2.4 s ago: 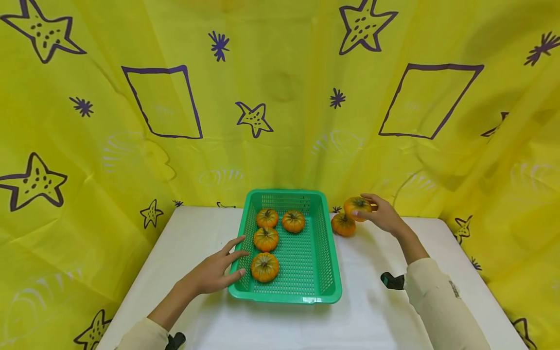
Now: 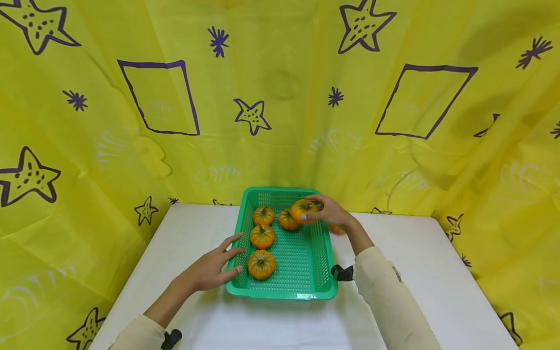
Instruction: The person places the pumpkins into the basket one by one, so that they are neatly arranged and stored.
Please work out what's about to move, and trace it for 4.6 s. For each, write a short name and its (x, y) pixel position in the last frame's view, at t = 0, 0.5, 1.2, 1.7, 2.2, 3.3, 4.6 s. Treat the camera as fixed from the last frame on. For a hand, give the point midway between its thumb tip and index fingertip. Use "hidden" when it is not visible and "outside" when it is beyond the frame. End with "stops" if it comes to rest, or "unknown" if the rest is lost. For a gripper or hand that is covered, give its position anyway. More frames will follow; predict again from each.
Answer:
small orange pumpkin: (304, 212) (296, 217) (291, 227) (289, 234) (288, 241) stops
right hand: (308, 207) (298, 212) (293, 223) (291, 231) (290, 239) (293, 237) (303, 209)

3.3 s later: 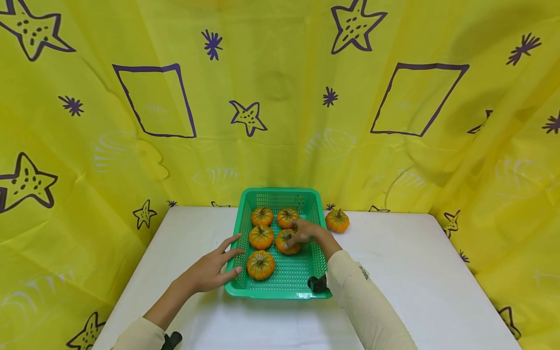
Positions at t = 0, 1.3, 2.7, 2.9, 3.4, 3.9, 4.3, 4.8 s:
right hand: (291, 237) (301, 208) (346, 215) (345, 218) (340, 218) (340, 221) (340, 221) (344, 216)

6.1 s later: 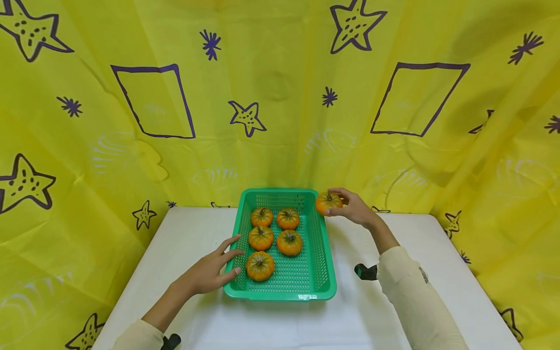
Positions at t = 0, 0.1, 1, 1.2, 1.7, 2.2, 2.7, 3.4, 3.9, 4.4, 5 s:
small orange pumpkin: (290, 243) (290, 243) (290, 243) (290, 243) (290, 243) (290, 243) (290, 243) (290, 243) (289, 250) (289, 257) (291, 264)
small orange pumpkin: (329, 203) (326, 203) (308, 206) (305, 208) (297, 214) (293, 218) (293, 219) (292, 221) (291, 225) (290, 232) (290, 236)
right hand: (332, 201) (330, 201) (311, 202) (308, 204) (299, 211) (294, 215) (293, 217) (292, 218) (292, 223) (290, 229) (290, 233)

